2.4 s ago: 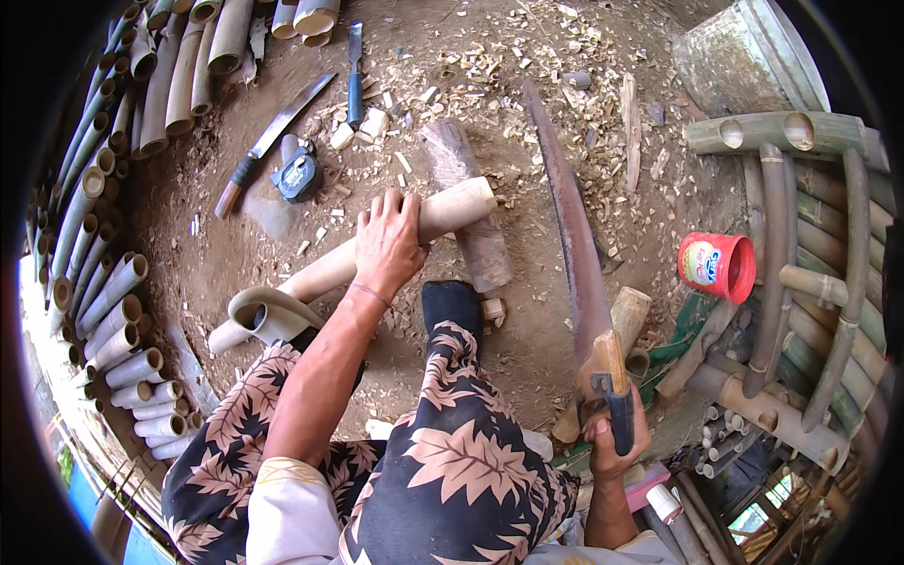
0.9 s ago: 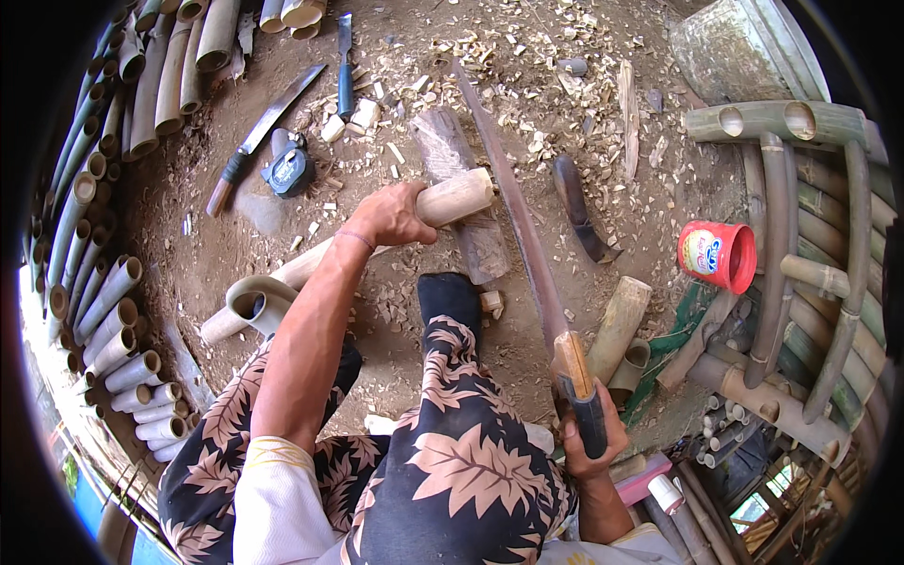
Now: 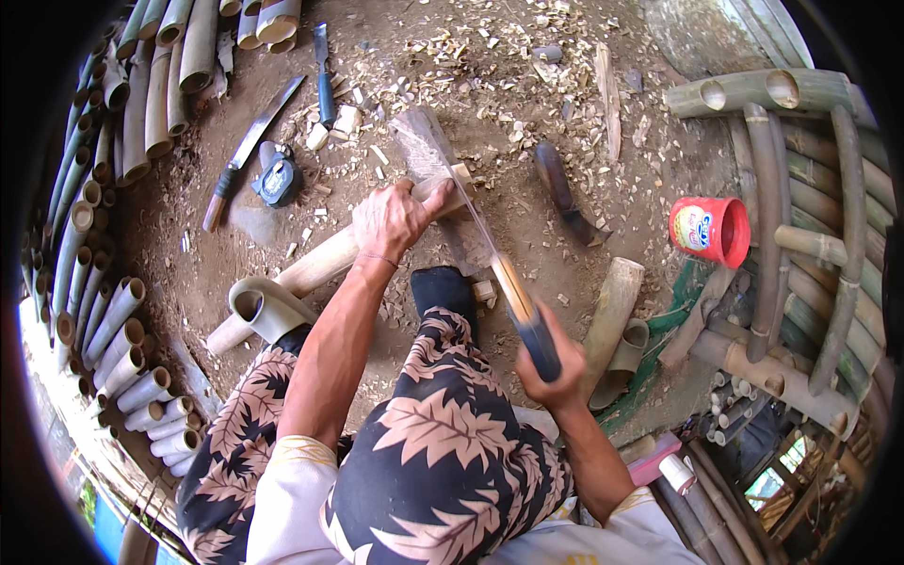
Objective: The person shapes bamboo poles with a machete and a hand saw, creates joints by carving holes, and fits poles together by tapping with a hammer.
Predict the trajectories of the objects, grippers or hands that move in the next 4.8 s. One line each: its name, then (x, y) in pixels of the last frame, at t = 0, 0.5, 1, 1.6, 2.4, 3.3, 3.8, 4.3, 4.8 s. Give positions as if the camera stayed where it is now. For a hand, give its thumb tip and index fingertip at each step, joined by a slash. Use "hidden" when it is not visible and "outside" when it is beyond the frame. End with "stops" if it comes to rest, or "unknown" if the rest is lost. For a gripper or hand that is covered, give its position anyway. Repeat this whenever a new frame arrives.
hand saw: (489, 243) (488, 248) (499, 269) (507, 288) (643, 106) (607, 73) (616, 84) stops
tan bamboo pole: (336, 254) (329, 258) (327, 259) (330, 256) (231, 199) (193, 176) stops
pale tan bamboo pole: hidden hidden hidden hidden hidden outside (248, 104) (281, 184) (326, 111)
left hand: (446, 189)/(408, 204) (433, 179)/(404, 200) (413, 180)/(403, 198) (408, 179)/(400, 199) (308, 157)/(301, 103) (280, 52)/(257, 62) (245, 262)/(280, 250) (300, 160)/(289, 161) (309, 194)/(305, 136)
right hand: (528, 357)/(540, 310) (544, 372)/(554, 327) (561, 410)/(570, 372) (569, 432)/(577, 400) (645, 171)/(664, 137) (617, 185)/(625, 133) (428, 202)/(433, 171) (334, 353)/(329, 270) (452, 240)/(488, 196)

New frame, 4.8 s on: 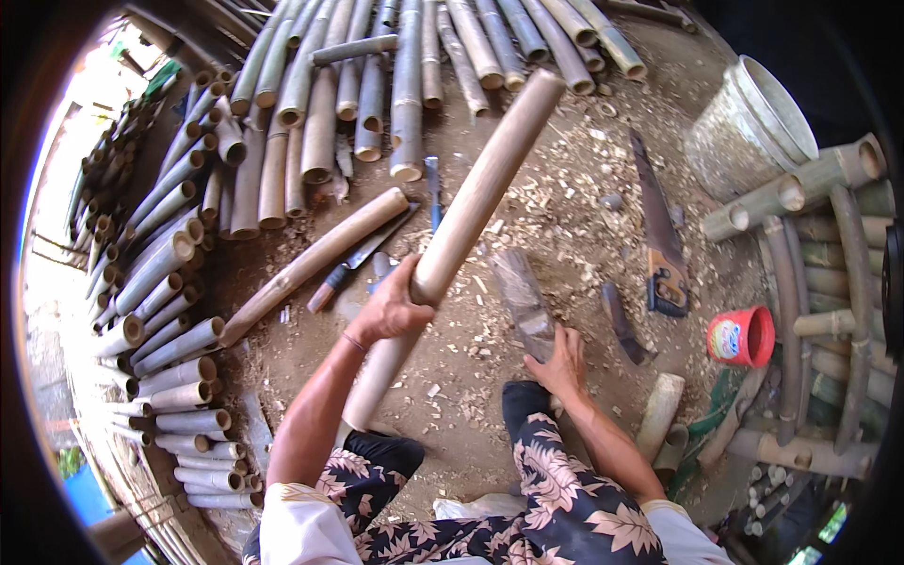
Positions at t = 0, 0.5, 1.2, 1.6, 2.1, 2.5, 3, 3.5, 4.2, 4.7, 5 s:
hand saw: (660, 229) (660, 229) (687, 254) (612, 378) (592, 410) (590, 409) (590, 407) (584, 385) (688, 319) (684, 369) (665, 363)
pale tan bamboo pole: (449, 247) (435, 356) (433, 362) (438, 359) (436, 362) (435, 362) (434, 360) (434, 361) (429, 353) (258, 241) (429, 322)
left hand: (432, 311)/(428, 262) (388, 387)/(398, 354) (497, 352)/(492, 324) (533, 309)/(496, 321) (531, 315)/(498, 322) (526, 309)/(497, 323) (510, 306)/(496, 324) (510, 305)/(497, 321) (383, 369)/(405, 380) (240, 191)/(224, 178) (438, 342)/(430, 300)
right hand: (529, 359)/(559, 324) (635, 374)/(660, 351) (691, 327)/(717, 296) (621, 471)/(639, 436) (618, 516)/(631, 483) (614, 514)/(627, 483) (621, 509)/(633, 480) (616, 483)/(627, 453) (706, 426)/(718, 395) (693, 455)/(712, 421) (669, 462)/(685, 427)

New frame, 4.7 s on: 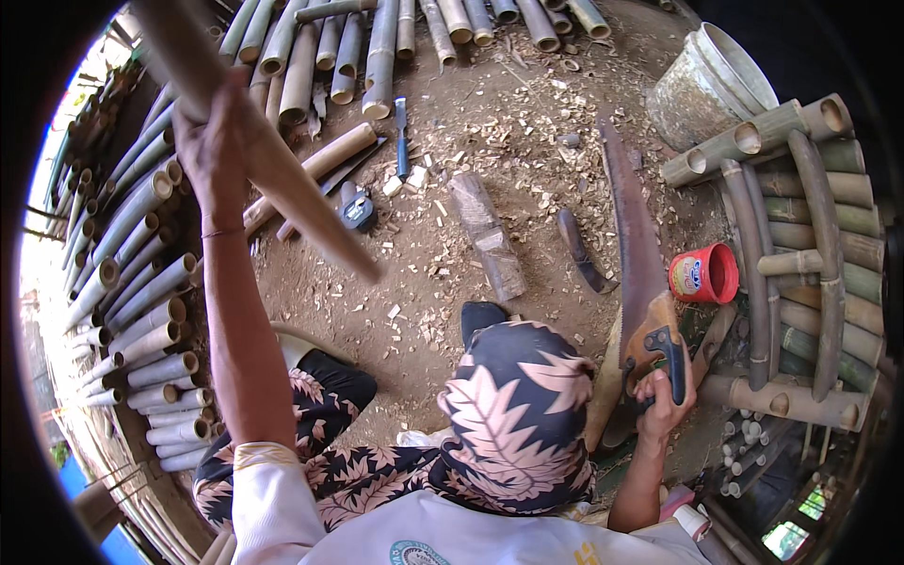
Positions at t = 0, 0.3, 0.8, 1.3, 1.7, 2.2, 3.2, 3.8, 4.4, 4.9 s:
hand saw: (640, 268) (617, 265) (543, 278) (541, 317) (532, 288) (538, 307) (597, 186) (631, 182) stops
pale tan bamboo pole: (240, 127) (393, 234) (399, 269) (397, 269) (399, 267) (396, 268) (375, 281) (407, 270) (426, 261) (426, 261)
short thick bamboo mallet: (606, 388) (606, 388) (606, 388) (606, 388) (606, 388) (606, 388) (606, 388) (606, 388) (606, 388) (613, 354)
left hand: (234, 78)/(219, 77) (396, 255)/(390, 214) (451, 265)/(424, 243) (485, 230)/(457, 244) (484, 228)/(455, 243) (466, 224)/(449, 247) (455, 230)/(440, 238) (381, 304)/(373, 271) (383, 247)/(366, 231) (302, 224)/(290, 207)
right hand: (661, 369)/(677, 336) (636, 377)/(650, 344) (578, 382)/(593, 343) (589, 439)/(600, 401) (571, 382)/(580, 348) (583, 416)/(593, 381) (620, 287)/(643, 246) (544, 298)/(571, 261) (548, 319)/(582, 285) (588, 405)/(630, 398)

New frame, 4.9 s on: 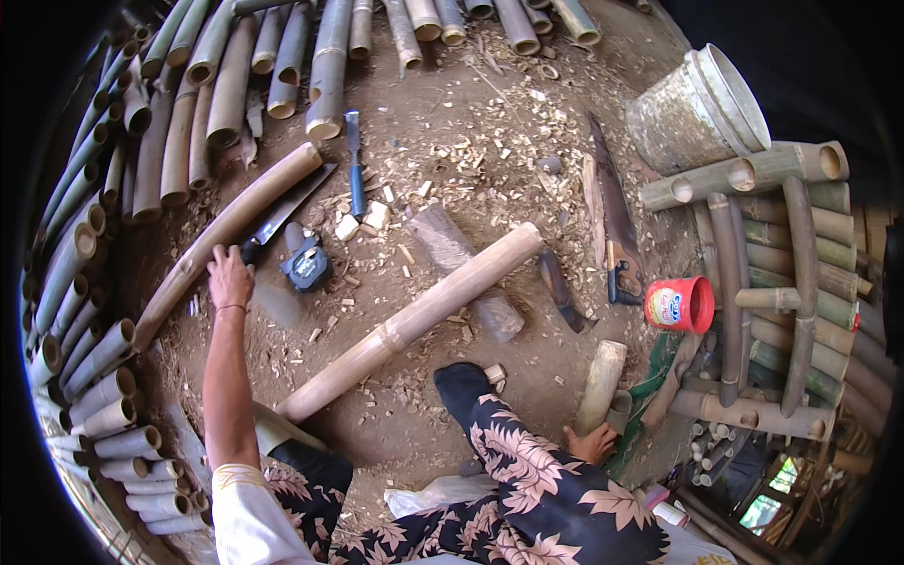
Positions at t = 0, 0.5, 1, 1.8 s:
machete: (275, 222) (281, 246) (381, 379) (384, 373)
short thick bamboo mallet: (597, 395) (614, 392) (608, 369) (586, 359)
left hand: (248, 269)/(233, 250) (294, 308)/(282, 294) (367, 397)/(328, 399) (370, 392)/(329, 397)
right hand: (567, 432)/(608, 423) (589, 429)/(600, 418) (584, 424)/(601, 380) (568, 415)/(580, 376)

